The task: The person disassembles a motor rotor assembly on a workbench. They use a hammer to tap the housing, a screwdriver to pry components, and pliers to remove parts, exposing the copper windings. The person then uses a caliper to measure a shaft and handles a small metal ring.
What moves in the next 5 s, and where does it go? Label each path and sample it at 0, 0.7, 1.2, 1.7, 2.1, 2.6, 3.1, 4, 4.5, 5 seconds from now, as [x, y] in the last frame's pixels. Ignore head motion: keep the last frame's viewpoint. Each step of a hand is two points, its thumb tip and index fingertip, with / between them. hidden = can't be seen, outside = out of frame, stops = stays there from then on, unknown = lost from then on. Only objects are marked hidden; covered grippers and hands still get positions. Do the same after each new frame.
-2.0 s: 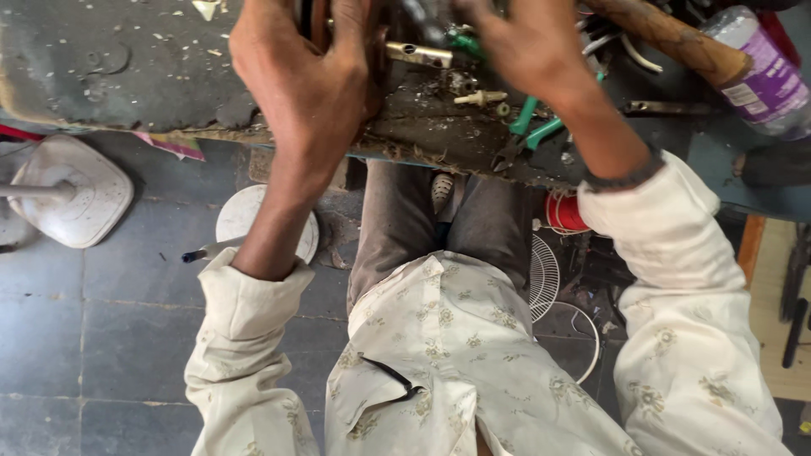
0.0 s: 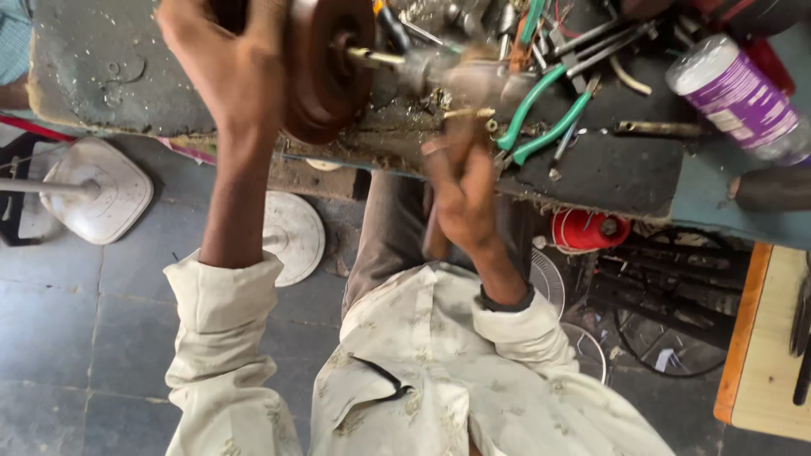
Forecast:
ball-peen hammer with wooden handle: [463, 120] [472, 156] [461, 170] [464, 157] [442, 171] [471, 156] [566, 129] [481, 146] [474, 144] [452, 157]
reddish-brown motor cover with dark interior: [327, 57] [304, 55] [309, 49] [303, 53] [304, 50] [299, 50] [300, 38] [285, 39] [288, 30] [291, 36]
right hand: [446, 140]/[453, 142] [449, 172]/[447, 179] [439, 180]/[440, 179] [442, 169]/[442, 176] [426, 172]/[427, 181] [456, 163]/[448, 172] [532, 158]/[522, 150] [459, 165]/[459, 163] [452, 168]/[449, 169] [435, 172]/[430, 174]

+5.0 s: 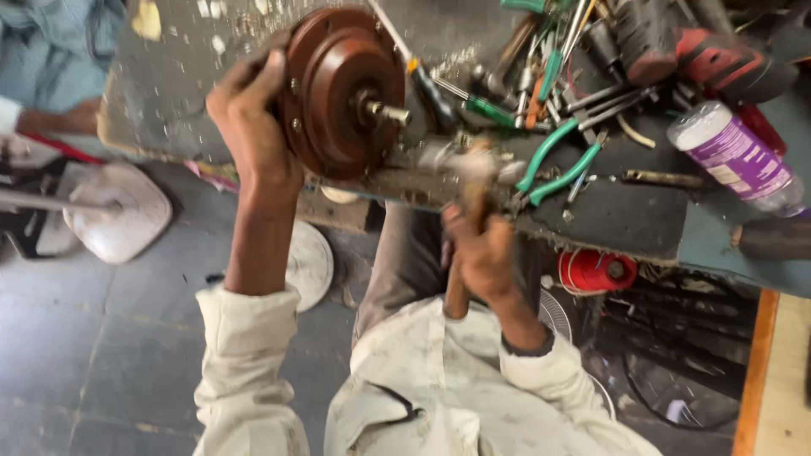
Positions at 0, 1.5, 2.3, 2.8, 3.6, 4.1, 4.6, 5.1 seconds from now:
ball-peen hammer with wooden handle: [473, 203] [448, 236] [617, 217] [586, 176] [572, 98] stops
reddish-brown motor cover with dark interior: [345, 94] [352, 104] [354, 98] [353, 105] [311, 91] [359, 74] [413, 56] [476, 35]
left hand: [279, 58]/[288, 37] [275, 53]/[287, 30] [285, 59]/[300, 37] [295, 60]/[303, 53] [241, 71]/[260, 69] unknown
right hand: [456, 215]/[451, 216] [430, 223]/[431, 217] [536, 200]/[531, 198] [540, 184]/[549, 186] [358, 58]/[377, 60] unknown

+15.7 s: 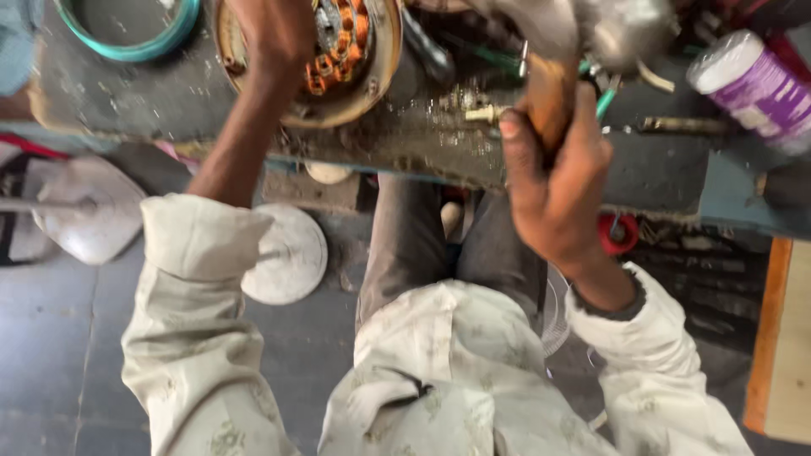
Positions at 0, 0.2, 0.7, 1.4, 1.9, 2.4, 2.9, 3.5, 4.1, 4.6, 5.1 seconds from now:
ball-peen hammer with wooden handle: [553, 89] [455, 139] [508, 91] [453, 134] [501, 92] [601, 79] [718, 105] [601, 113] [599, 104] [606, 109] [606, 109]
round motor cover with pale interior: hidden [284, 20] [282, 18] [279, 15] [297, 9] [304, 37] [308, 38] [257, 24] stops
copper-wound stator with shaft: hidden [289, 12] [287, 11] [285, 11] [304, 1] [308, 23] [303, 29] outside [207, 24] [332, 118] [420, 167]
right hand: [511, 124]/[528, 116] [446, 162]/[468, 151] [493, 130]/[513, 104] [444, 154]/[466, 133] [477, 134]/[502, 101] [555, 115]/[568, 96] [614, 111]/[623, 82] [581, 142]/[619, 104] [569, 121]/[624, 77] [360, 262]/[410, 43] [402, 281]/[472, 70]

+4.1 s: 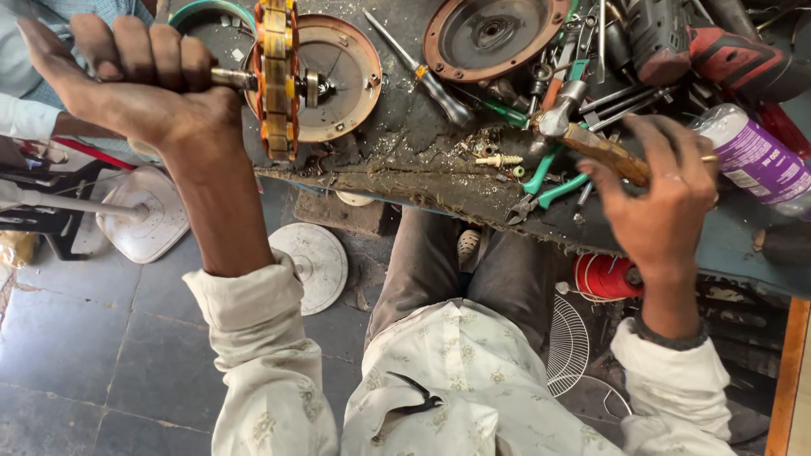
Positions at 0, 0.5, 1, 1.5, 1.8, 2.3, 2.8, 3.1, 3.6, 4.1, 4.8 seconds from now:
copper-wound stator with shaft: [276, 80] [370, 159] [439, 204] [465, 146] [463, 151] [468, 152] [467, 153] [466, 152] [465, 148] [467, 156] [469, 160]
small metal ring: hidden hidden hidden [392, 93] [420, 101] [433, 101] [437, 100] [439, 97] [453, 94] [441, 95] [434, 103]
left hand: [20, 43]/[105, 77] [100, 103]/[197, 149] [182, 138]/[280, 203] [394, 116]/[384, 78] [436, 115]/[426, 90] [445, 111]/[435, 90] [449, 113]/[439, 93] [451, 109]/[442, 91] [471, 115]/[452, 81] [455, 105]/[445, 91] [458, 121]/[440, 128]
right hand: [577, 169]/[627, 134] [384, 280]/[437, 107] [418, 299]/[486, 131] [485, 199]/[487, 113] [499, 181]/[466, 114] [513, 191]/[477, 117] [508, 186]/[472, 130] [509, 187]/[471, 130] [506, 182]/[471, 131] [507, 192]/[475, 125] [515, 190]/[475, 118]

